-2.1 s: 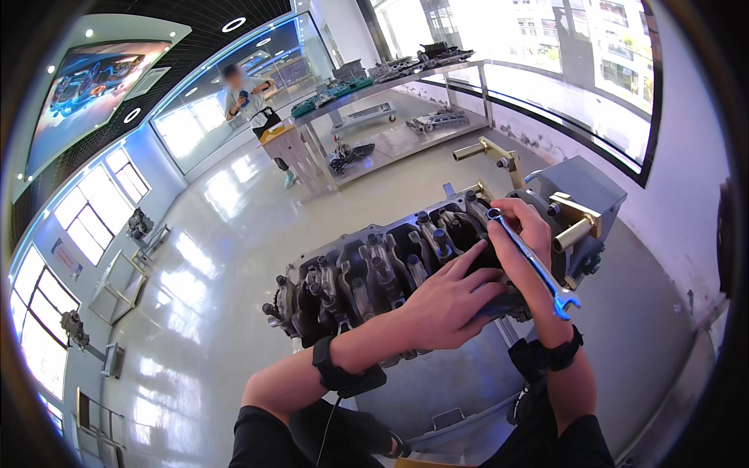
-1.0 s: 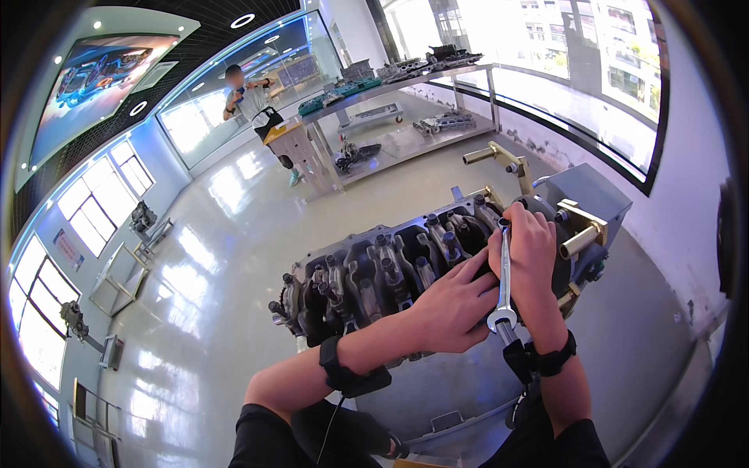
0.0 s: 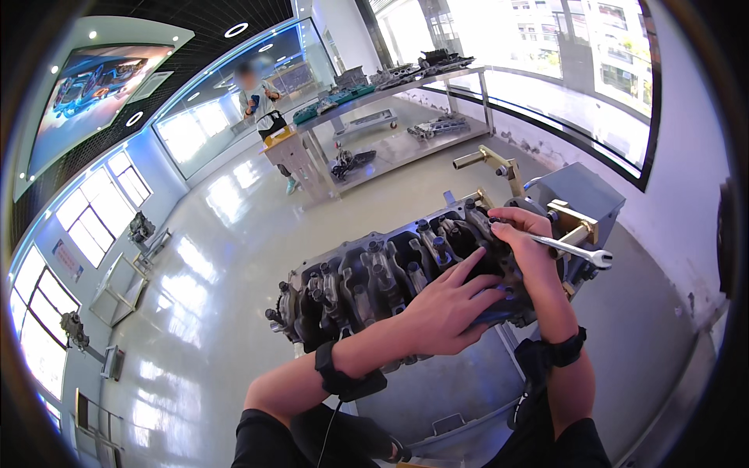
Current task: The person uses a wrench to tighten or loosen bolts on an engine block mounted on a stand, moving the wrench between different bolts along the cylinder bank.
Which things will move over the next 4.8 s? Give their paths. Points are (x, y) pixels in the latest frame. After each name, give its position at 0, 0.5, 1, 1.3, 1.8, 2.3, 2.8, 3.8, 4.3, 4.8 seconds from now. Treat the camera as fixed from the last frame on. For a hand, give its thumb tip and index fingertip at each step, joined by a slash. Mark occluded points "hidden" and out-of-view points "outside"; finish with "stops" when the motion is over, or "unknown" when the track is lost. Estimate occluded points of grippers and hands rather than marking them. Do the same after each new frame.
silver combination wrench: (555, 243) (499, 278) (489, 276) (498, 266) (494, 274) (502, 277) (528, 269) (552, 247) (517, 274) (529, 269)
right hand: (496, 224)/(492, 213) (491, 235)/(497, 216) (491, 233)/(499, 225) (490, 228)/(499, 228) (486, 229)/(500, 237) (495, 231)/(503, 229) (502, 226)/(505, 224) (504, 218)/(497, 219) (495, 228)/(497, 212) (498, 229)/(498, 218)

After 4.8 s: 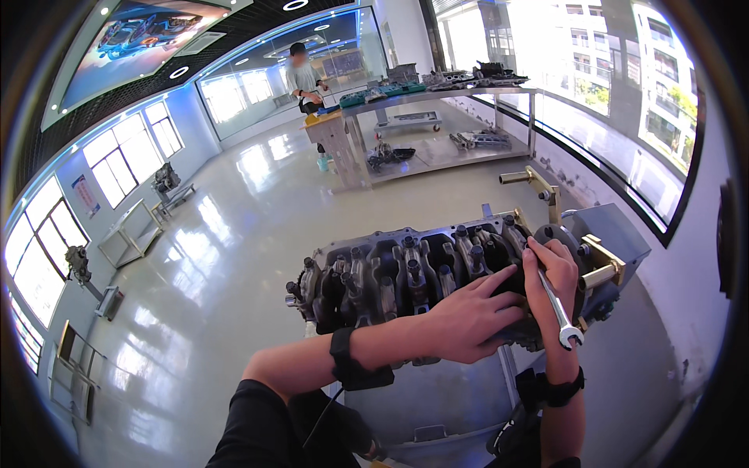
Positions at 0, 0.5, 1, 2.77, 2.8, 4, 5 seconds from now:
silver combination wrench: (552, 296) (579, 275) (581, 269) (527, 299) (527, 299) (549, 299) (583, 262)
right hand: (532, 251)/(533, 239) (538, 244)/(530, 239) (537, 240)/(531, 238) (531, 258)/(537, 254) (530, 258)/(537, 254) (535, 255)/(535, 245) (567, 222)/(551, 244)

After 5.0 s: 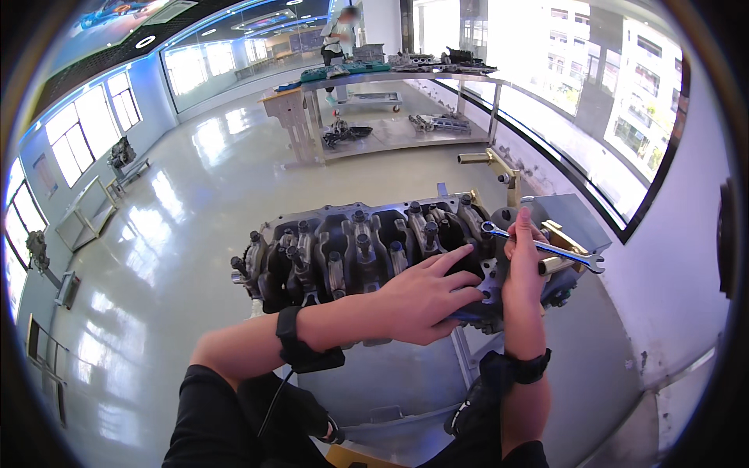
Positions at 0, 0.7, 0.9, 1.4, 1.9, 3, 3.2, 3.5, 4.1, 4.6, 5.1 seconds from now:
silver combination wrench: (544, 247) (511, 251) (482, 270) (458, 266) (475, 267) (548, 250) (547, 249) (548, 239) (538, 217) (527, 204) (505, 189)
right hand: (529, 206)/(511, 227) (487, 223)/(492, 205) (480, 235)/(481, 215) (475, 251)/(478, 232) (481, 244)/(480, 230) (515, 232)/(518, 217) (514, 232)/(519, 217) (516, 227)/(524, 217) (503, 218)/(523, 203) (501, 216)/(526, 200) (482, 216)/(498, 199)

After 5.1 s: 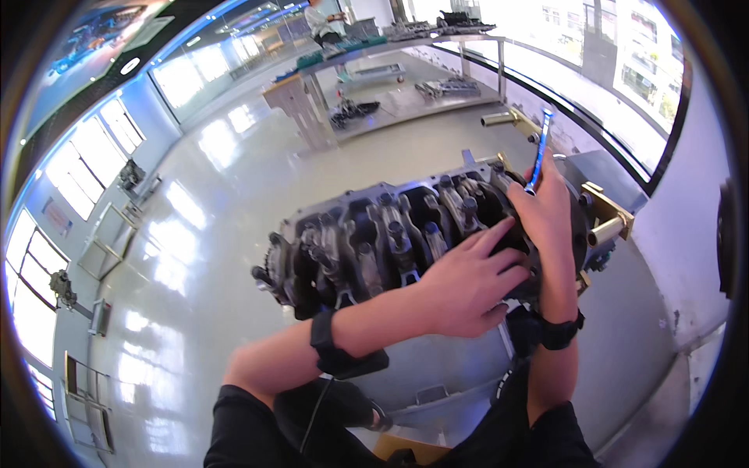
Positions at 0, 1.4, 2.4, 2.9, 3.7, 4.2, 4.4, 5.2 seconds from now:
silver combination wrench: (541, 152) (556, 257) (548, 262) (573, 246) (543, 270) (532, 266) (549, 264) (557, 273)
right hand: (520, 183)/(533, 163) (575, 318)/(559, 329) (557, 307)/(538, 304) (603, 282)/(582, 286) (546, 311)/(530, 302) (529, 302)/(511, 288) (558, 299)/(536, 289) (570, 311)/(550, 296)

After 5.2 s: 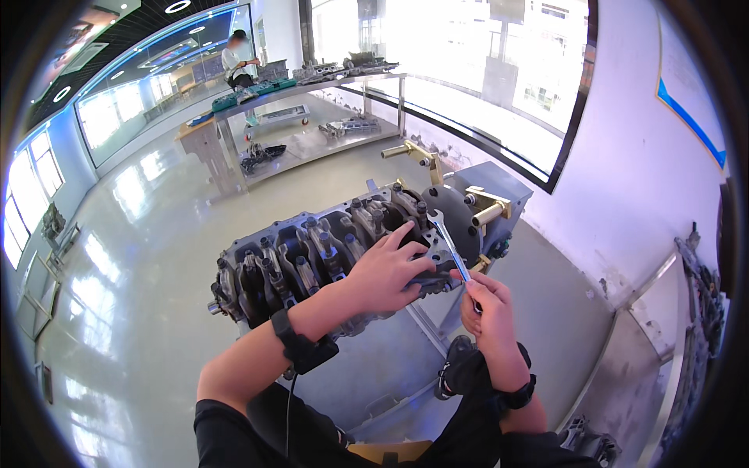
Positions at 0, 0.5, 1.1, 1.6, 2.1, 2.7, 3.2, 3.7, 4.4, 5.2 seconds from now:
silver combination wrench: (454, 255) (448, 254) (441, 253) (432, 251) (453, 241) (467, 237) (453, 263) (434, 255) (422, 254) (472, 228)

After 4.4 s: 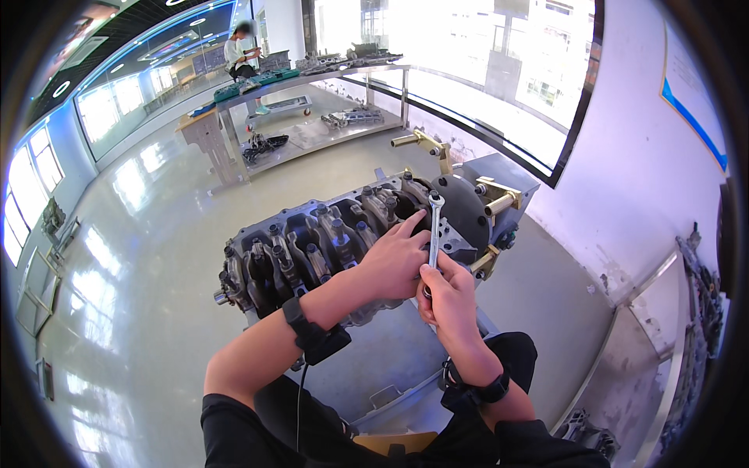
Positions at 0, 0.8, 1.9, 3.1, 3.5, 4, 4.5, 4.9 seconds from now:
silver combination wrench: (434, 241) (481, 217) (425, 218) (398, 214) (389, 215) (376, 217) (390, 231) (446, 226)
left hand: (423, 278)/(430, 258) (427, 273)/(428, 264) (396, 235)/(414, 215) (414, 203)/(428, 196) (417, 200)/(429, 193) (420, 198)/(425, 192) (419, 204)/(427, 195) (424, 209)/(433, 194)
right hand: (427, 264)/(419, 267) (513, 229)/(491, 231) (411, 225)/(398, 241) (393, 199)/(374, 207) (373, 214)/(357, 228) (346, 242)/(334, 256) (369, 255)/(359, 276) (437, 254)/(429, 283)

